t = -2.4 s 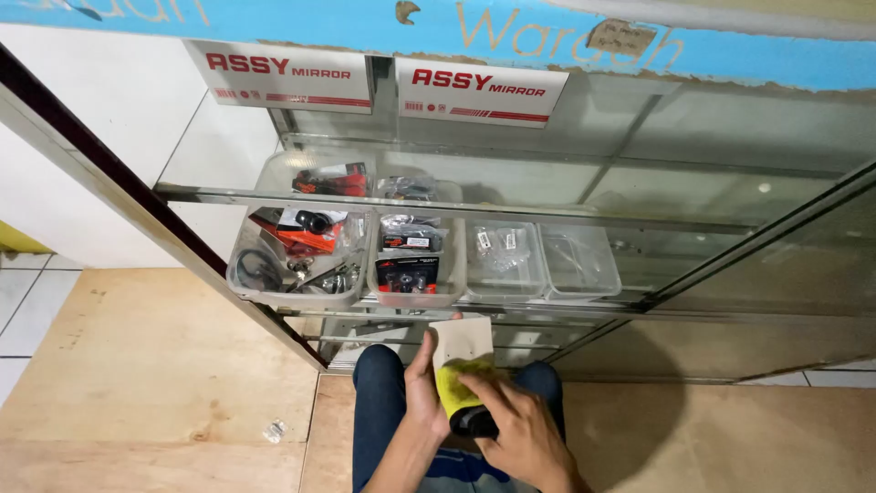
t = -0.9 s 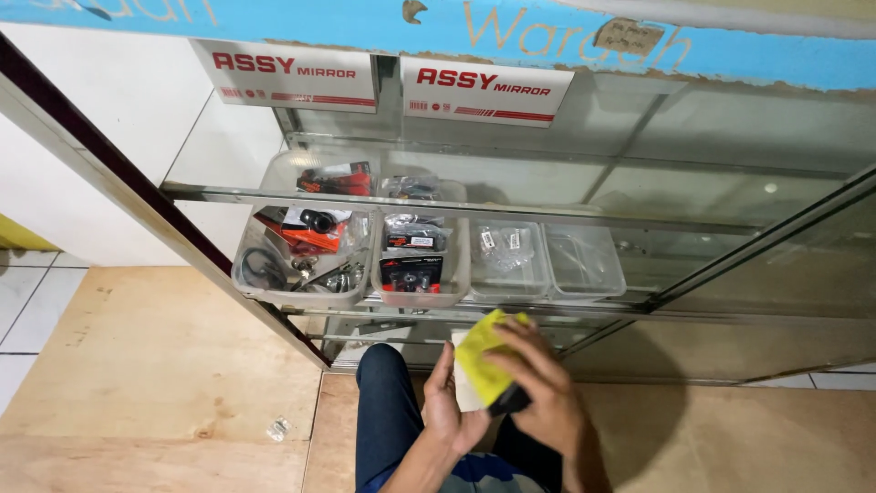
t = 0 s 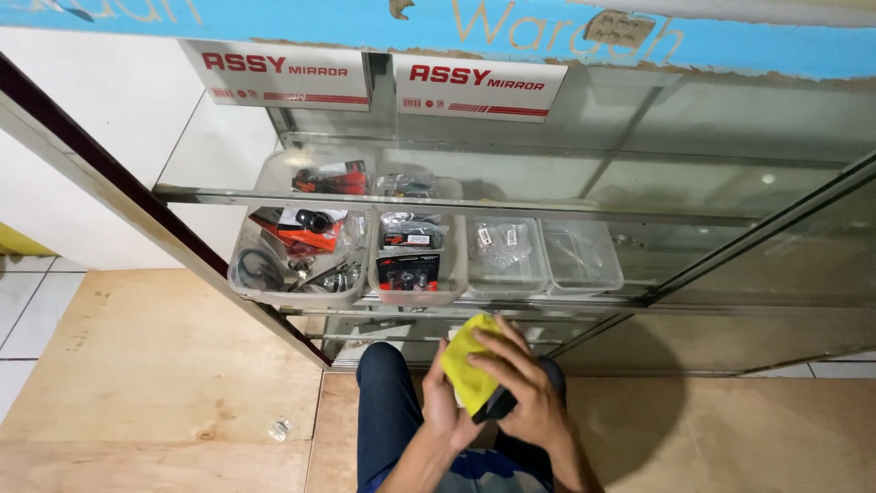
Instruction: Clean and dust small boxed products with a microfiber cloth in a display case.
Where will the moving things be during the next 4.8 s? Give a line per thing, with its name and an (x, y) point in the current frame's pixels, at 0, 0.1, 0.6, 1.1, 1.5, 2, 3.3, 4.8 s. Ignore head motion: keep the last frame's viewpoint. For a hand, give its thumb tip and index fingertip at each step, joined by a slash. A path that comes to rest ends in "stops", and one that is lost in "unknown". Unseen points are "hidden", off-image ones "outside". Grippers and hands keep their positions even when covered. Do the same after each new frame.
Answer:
yellow microfiber cloth with black trim: (475, 366) (465, 392) (551, 376) (492, 445) (498, 438) (500, 430) (495, 358) (502, 340)
red and white blister pack with round black part: (474, 346) (476, 344) (476, 361) (460, 354) (486, 399) (467, 391) (461, 349) (472, 362)
left hand: (441, 340)/(482, 328) (432, 337)/(477, 338) (432, 339)/(474, 332) (438, 342)/(464, 331) (479, 422)/(491, 390) (440, 368)/(469, 362) (421, 334)/(470, 321) (421, 343)/(486, 329)
right hand: (476, 398)/(472, 358) (466, 417)/(460, 380) (511, 402)/(511, 356) (503, 467)/(491, 397) (527, 449)/(507, 384) (495, 434)/(486, 383) (498, 385)/(491, 346) (522, 377)/(503, 323)

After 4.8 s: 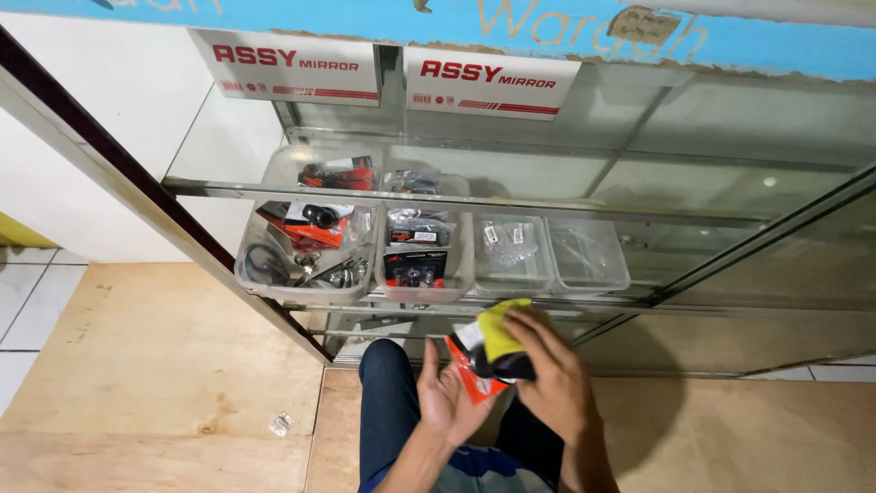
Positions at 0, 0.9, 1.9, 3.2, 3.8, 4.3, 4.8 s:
yellow microfiber cloth with black trim: (506, 337) (537, 372) (493, 352) (509, 413) (463, 385) (518, 344) (498, 427)
red and white blister pack with round black part: (476, 359) (474, 356) (463, 349) (466, 342) (467, 331) (478, 353) (452, 338)
left hand: (425, 339)/(490, 326) (459, 351)/(483, 338) (436, 329)/(478, 317) (415, 328)/(460, 318) (422, 329)/(481, 339) (448, 336)/(492, 324) (412, 329)/(446, 318)
right hand: (526, 374)/(508, 319) (551, 422)/(537, 364) (496, 379)/(489, 336) (519, 426)/(502, 392) (485, 420)/(452, 372) (530, 357)/(527, 315) (526, 443)/(496, 398)

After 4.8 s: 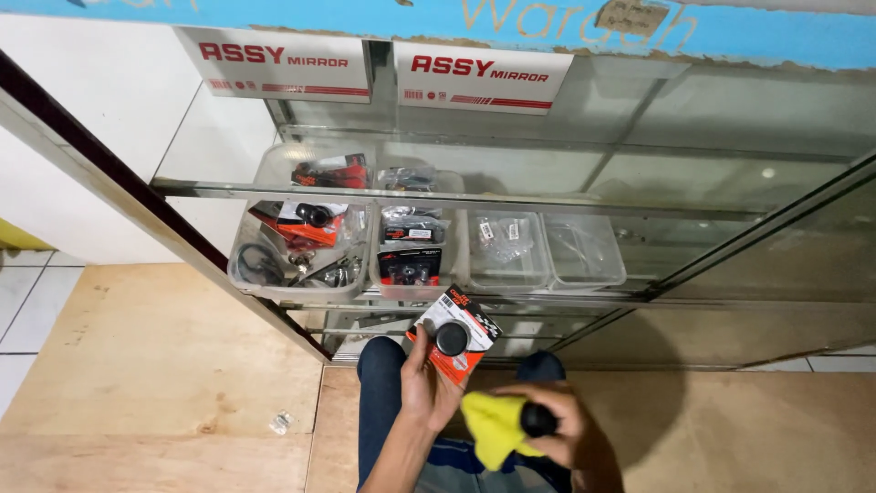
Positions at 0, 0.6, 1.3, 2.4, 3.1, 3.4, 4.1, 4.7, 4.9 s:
yellow microfiber cloth with black trim: (501, 425) (464, 385) (487, 345) (455, 386) (505, 342) (476, 396) (503, 363) (564, 352) (493, 351)
red and white blister pack with round black part: (454, 336) (462, 331) (458, 354) (493, 333) (463, 341) (455, 330) (460, 345) (478, 366) (454, 368)
left hand: (415, 327)/(449, 316) (405, 336)/(478, 340) (431, 337)/(493, 326) (424, 330)/(491, 335) (449, 335)/(477, 322) (433, 331)/(473, 333) (456, 343)/(474, 331) (452, 344)/(475, 347) (446, 340)/(472, 339)
right hand: (529, 441)/(499, 396) (475, 418)/(449, 390) (489, 374)/(477, 341) (455, 432)/(445, 378) (514, 364)/(519, 314) (484, 426)/(471, 381) (525, 381)/(522, 340) (551, 368)/(577, 340) (496, 388)/(481, 357)

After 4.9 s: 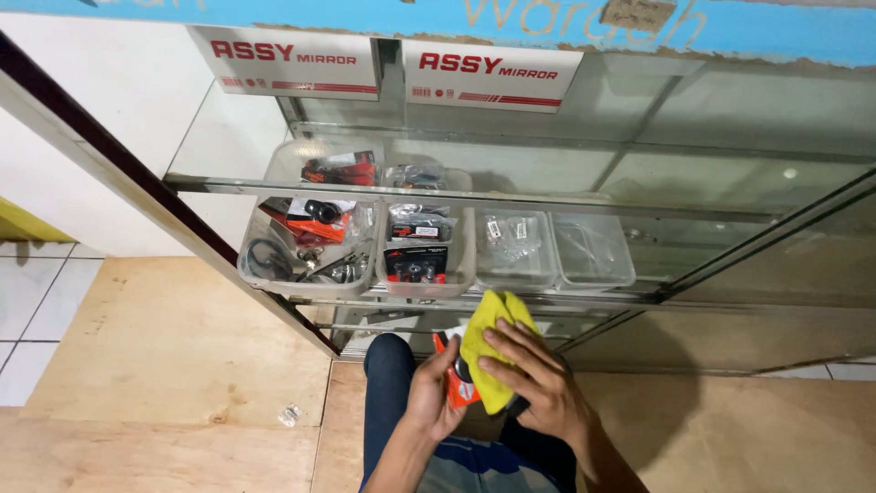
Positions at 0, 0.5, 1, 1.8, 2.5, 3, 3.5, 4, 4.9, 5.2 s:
yellow microfiber cloth with black trim: (495, 351) (534, 410) (557, 344) (539, 359) (496, 427) (478, 353) (549, 369) (464, 371) (470, 395) (538, 392)
red and white blister pack with round black part: (457, 367) (446, 342) (467, 353) (467, 349) (452, 340) (461, 323) (458, 327) (465, 322) (456, 328) (463, 336)
left hand: (449, 339)/(475, 338) (419, 328)/(438, 320) (440, 337)/(470, 333) (422, 327)/(472, 320) (404, 323)/(449, 311) (430, 330)/(482, 318) (408, 316)/(455, 296) (404, 326)/(478, 319) (415, 325)/(465, 310) (403, 328)/(462, 304)
right hand: (499, 388)/(483, 357) (550, 431)/(531, 388) (569, 350)/(585, 328) (547, 394)/(540, 345) (528, 459)/(493, 417) (479, 382)/(466, 350) (561, 400)/(569, 356) (474, 419)/(459, 369) (484, 436)/(472, 392) (550, 409)/(548, 372)

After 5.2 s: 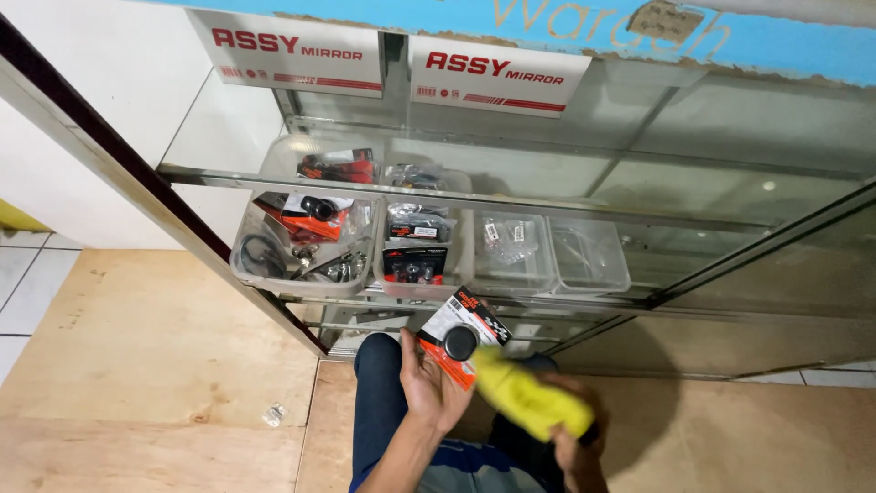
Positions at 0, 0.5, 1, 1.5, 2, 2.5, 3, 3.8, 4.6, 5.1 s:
yellow microfiber cloth with black trim: (534, 396) (452, 385) (494, 401) (504, 349) (551, 341) (486, 396) (485, 352) (497, 411) (516, 402) (477, 362)
red and white blister pack with round black part: (461, 338) (482, 331) (481, 350) (466, 344) (470, 342) (452, 326) (459, 326) (464, 337) (467, 332) (460, 319)
left hand: (401, 329)/(460, 306) (426, 336)/(487, 326) (433, 339)/(485, 333) (462, 339)/(484, 328) (452, 336)/(477, 323) (428, 321)/(464, 301) (411, 325)/(480, 309) (403, 323)/(471, 304) (407, 320)/(472, 296) (410, 325)/(480, 311)
right hand: (546, 412)/(544, 375) (447, 418)/(442, 381) (497, 413)/(490, 385) (516, 388)/(508, 341) (561, 359)/(564, 318) (499, 416)/(489, 374) (497, 389)/(492, 342) (516, 429)/(503, 387) (521, 424)/(512, 388) (488, 402)/(485, 358)

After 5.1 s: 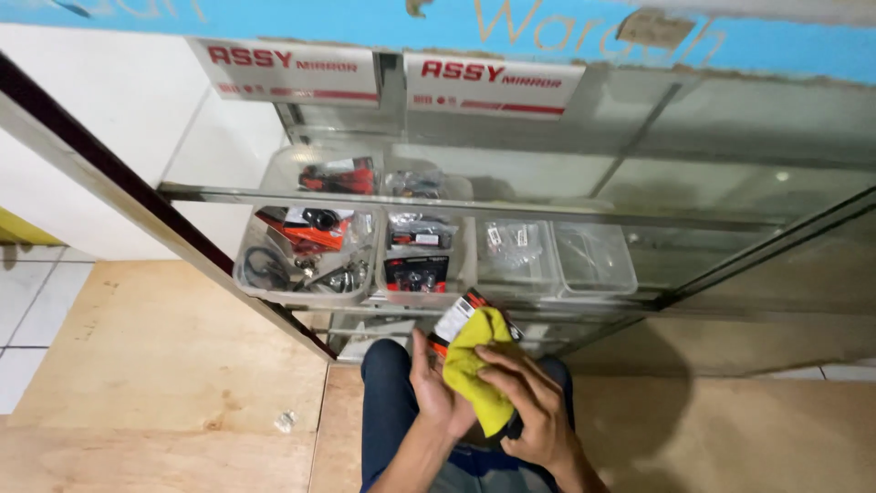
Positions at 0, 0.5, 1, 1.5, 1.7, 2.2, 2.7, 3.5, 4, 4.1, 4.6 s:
yellow microfiber cloth with black trim: (480, 370) (569, 354) (506, 424) (488, 360) (482, 407) (499, 343) (507, 406) (536, 393) (469, 382) (472, 389) (512, 348)
red and white blister pack with round black part: (463, 326) (476, 341) (464, 332) (455, 328) (464, 334) (477, 379) (474, 342) (476, 339) (482, 325) (474, 329) (471, 340)
left hand: (413, 333)/(483, 317) (409, 328)/(480, 301) (399, 326)/(464, 292) (404, 327)/(468, 296) (407, 325)/(472, 301) (450, 342)/(502, 330) (426, 326)/(483, 309) (413, 331)/(483, 304) (416, 334)/(482, 336) (408, 334)/(489, 334) (468, 340)/(493, 326)
right hand: (493, 410)/(488, 366) (565, 364)/(590, 341) (520, 446)/(511, 407) (494, 391)/(494, 358) (501, 429)/(494, 390) (501, 375)/(504, 337) (523, 430)/(516, 396) (550, 407)/(550, 376) (461, 416)/(462, 383) (477, 428)/(472, 388) (518, 380)/(517, 348)

